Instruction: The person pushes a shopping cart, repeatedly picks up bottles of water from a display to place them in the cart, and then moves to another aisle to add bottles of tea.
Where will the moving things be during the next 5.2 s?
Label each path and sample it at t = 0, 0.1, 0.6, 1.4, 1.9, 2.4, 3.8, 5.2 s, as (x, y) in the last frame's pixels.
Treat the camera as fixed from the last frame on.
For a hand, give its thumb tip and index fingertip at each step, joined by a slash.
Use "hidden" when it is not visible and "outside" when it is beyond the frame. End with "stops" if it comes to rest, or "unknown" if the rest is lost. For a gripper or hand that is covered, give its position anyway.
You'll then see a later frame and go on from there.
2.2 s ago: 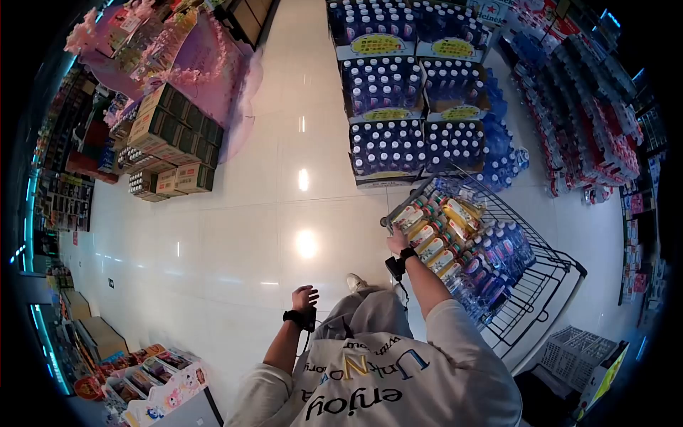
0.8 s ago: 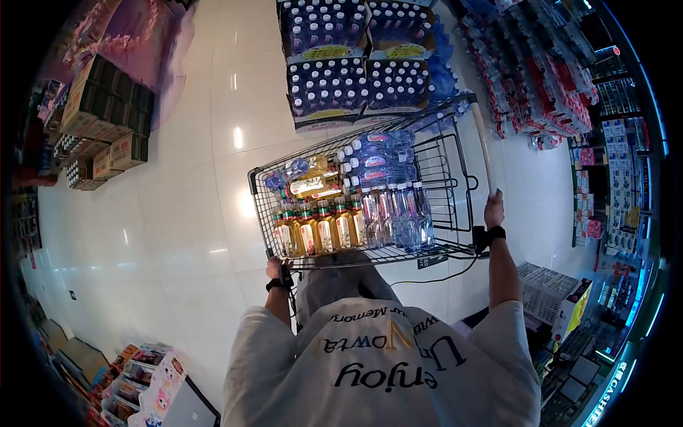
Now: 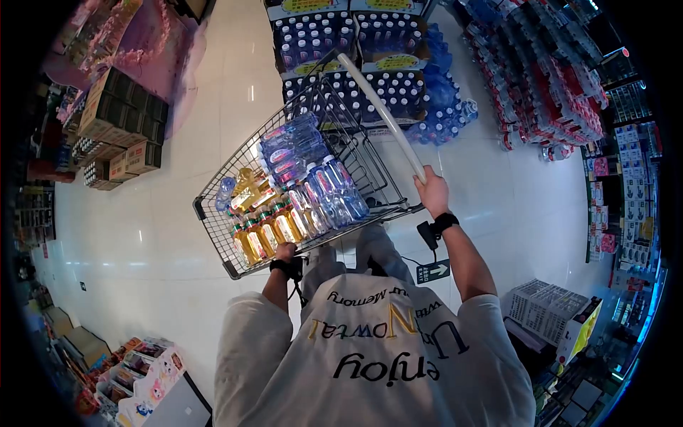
wire shopping cart: (309, 181) (311, 181) (319, 177) (299, 160) (275, 140) stops
clear water bottle with white cap: hidden hidden hidden hidden (306, 131) (293, 130) (482, 69) (395, 41)
left hand: (293, 245)/(294, 246) (295, 245)/(295, 244) (307, 251)/(307, 248) (319, 176)/(319, 175) (308, 137)/(309, 148) (292, 126)/(292, 132) (470, 68)/(479, 81) (376, 50)/(378, 59)
right hand: (417, 175)/(425, 173) (417, 175)/(425, 171) (416, 154)/(423, 148) (354, 70)/(356, 62) (316, 103)/(303, 97) (308, 125)/(303, 112) (502, 56)/(492, 56) (395, 25)/(396, 27)

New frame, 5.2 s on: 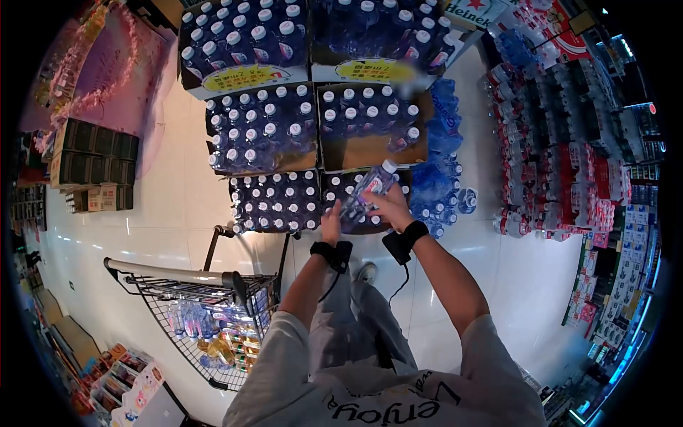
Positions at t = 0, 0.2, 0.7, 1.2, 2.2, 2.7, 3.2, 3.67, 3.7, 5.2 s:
wire shopping cart: (203, 315) (203, 315) (203, 315) (203, 315) (203, 315) (216, 292) (216, 311) stops
clear water bottle with white cap: (367, 193) (354, 142) (332, 140) (332, 139) hidden hidden hidden hidden hidden hidden
left hand: (337, 199)/(342, 202) (332, 152)/(330, 148) (329, 162)/(325, 147) (325, 186)/(327, 180) (298, 250)/(301, 246) (223, 248)/(216, 242) (229, 248)/(219, 246) (229, 253)/(216, 246) (229, 252)/(216, 246) (244, 313)/(241, 304)
right hand: (366, 192)/(371, 180) (344, 146)/(354, 128) (326, 146)/(336, 129) (336, 158)/(348, 140) (444, 303)/(443, 298) (444, 312)/(444, 306) (427, 308)/(427, 301) (424, 303)/(424, 296) (425, 304)/(425, 297) (333, 298)/(328, 292)

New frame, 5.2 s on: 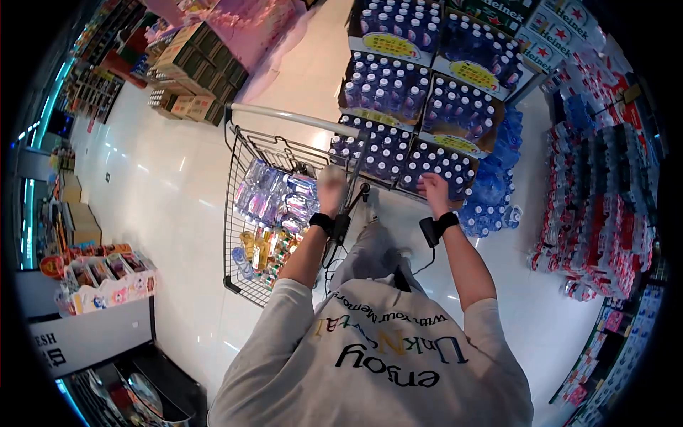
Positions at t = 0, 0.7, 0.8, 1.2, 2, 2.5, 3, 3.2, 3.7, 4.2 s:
clear water bottle with white cap: hidden (306, 185) (305, 188) (299, 189) (380, 154) (435, 147) (445, 149) (442, 152) (444, 132) (463, 44)
left hand: (341, 179)/(340, 172) (299, 194)/(303, 195) (300, 189)/(302, 192) (287, 187)/(299, 190) (349, 135)/(375, 131) (423, 119)/(436, 116) (445, 124)/(462, 125) (436, 123)/(456, 127) (456, 118)/(453, 122) (477, 52)/(472, 45)
right hand: (425, 177)/(421, 174) (315, 198)/(317, 178) (313, 201)/(317, 181) (305, 202)/(311, 182) (406, 176)/(391, 179) (460, 177)/(446, 176) (469, 176)/(454, 174) (466, 178)/(451, 176) (462, 144)/(453, 145) (469, 56)/(476, 45)

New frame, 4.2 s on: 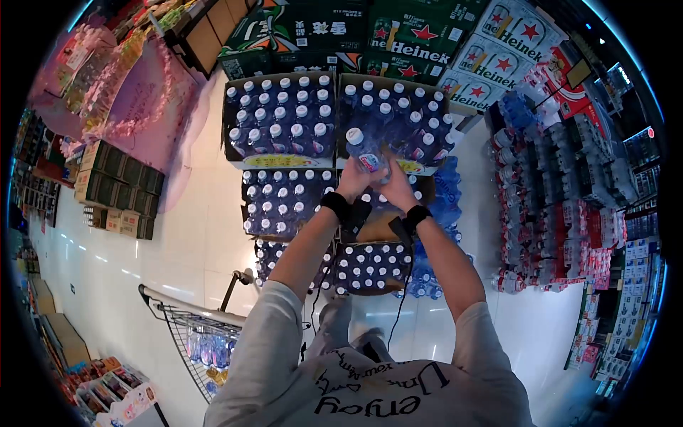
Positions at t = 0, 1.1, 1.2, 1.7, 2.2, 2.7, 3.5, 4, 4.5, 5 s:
clear water bottle with white cap: (364, 153) (366, 106) (366, 106) hidden hidden hidden hidden hidden hidden hidden
clear water bottle with white cap: hidden hidden hidden hidden (250, 341) (250, 341) (227, 350) (300, 328) (367, 312) (365, 313)
left hand: (384, 170)/(376, 155) (372, 153)/(368, 144) (356, 171)/(355, 166) (287, 295)/(289, 284) (248, 356)/(245, 352) (251, 345)/(251, 355) (233, 364)/(221, 356) (279, 347)/(298, 331) (343, 326)/(361, 310) (344, 328)/(363, 315)
right hand: (372, 180)/(382, 154) (399, 165)/(404, 147) (395, 176)/(393, 160) (306, 283)/(297, 276) (249, 360)/(244, 357) (251, 347)/(251, 344) (223, 348)/(224, 342) (292, 337)/(282, 338) (391, 326)/(366, 328) (385, 325)/(364, 328)

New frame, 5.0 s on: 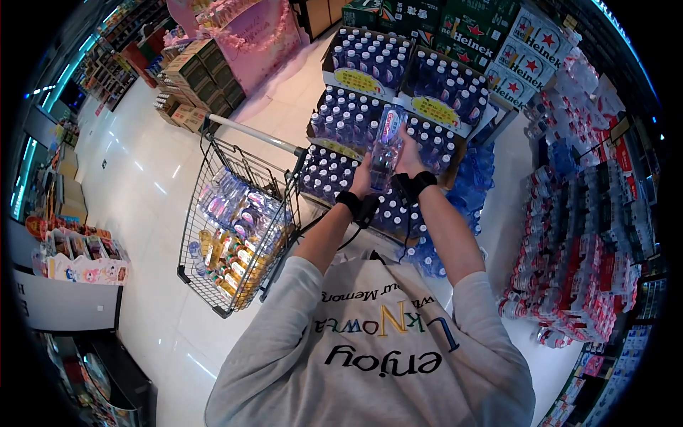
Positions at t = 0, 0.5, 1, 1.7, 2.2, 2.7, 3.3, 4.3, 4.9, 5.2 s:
clear water bottle with white cap: (387, 144) (383, 189) (418, 140) (407, 150) hidden hidden hidden hidden hidden hidden
clear water bottle with white cap: hidden hidden hidden hidden hidden (257, 201) (257, 202) (247, 196) (306, 99) (356, 99)
left hand: (367, 151)/(384, 154) (366, 187)/(366, 203) (401, 155)/(400, 144) (394, 164)/(395, 154) (313, 137)/(315, 129) (255, 206)/(257, 205) (253, 209)/(264, 210) (240, 200)/(249, 198) (293, 111)/(314, 110) (340, 111)/(360, 116)
right hand: (402, 120)/(386, 125) (384, 181)/(385, 180) (410, 141)/(416, 138) (403, 153)/(411, 145) (338, 127)/(334, 123) (254, 189)/(254, 188) (264, 206)/(268, 200) (247, 197)/(252, 198) (307, 93)/(310, 93) (371, 78)/(357, 81)

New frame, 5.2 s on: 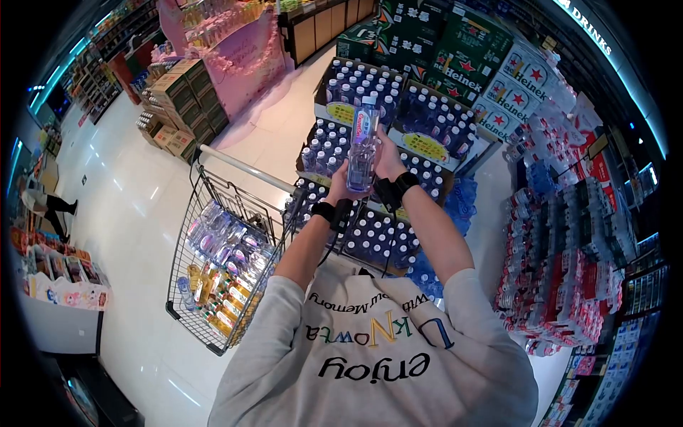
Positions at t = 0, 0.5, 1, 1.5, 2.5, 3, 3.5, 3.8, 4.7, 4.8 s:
clear water bottle with white cap: (363, 144) (394, 160) (385, 183) (417, 189) (409, 186) hidden hidden hidden hidden hidden
clear water bottle with white cap: hidden hidden hidden hidden hidden hidden (229, 247) (229, 247) (287, 170) (329, 162)
left hand: (346, 156)/(365, 161) (375, 165)/(392, 177) (366, 184)/(375, 198) (400, 190)/(399, 195) (386, 198)/(390, 198) (259, 190)/(268, 188) (226, 255)/(230, 254) (225, 261)/(232, 254) (275, 174)/(293, 174) (315, 166)/(329, 171)
right hand: (380, 124)/(365, 127) (418, 130)/(399, 132) (389, 172)/(391, 170) (413, 184)/(420, 180) (402, 199)/(405, 195) (287, 173)/(283, 171) (238, 241)/(233, 230) (232, 241)/(222, 233) (283, 185)/(290, 173) (321, 176)/(330, 166)

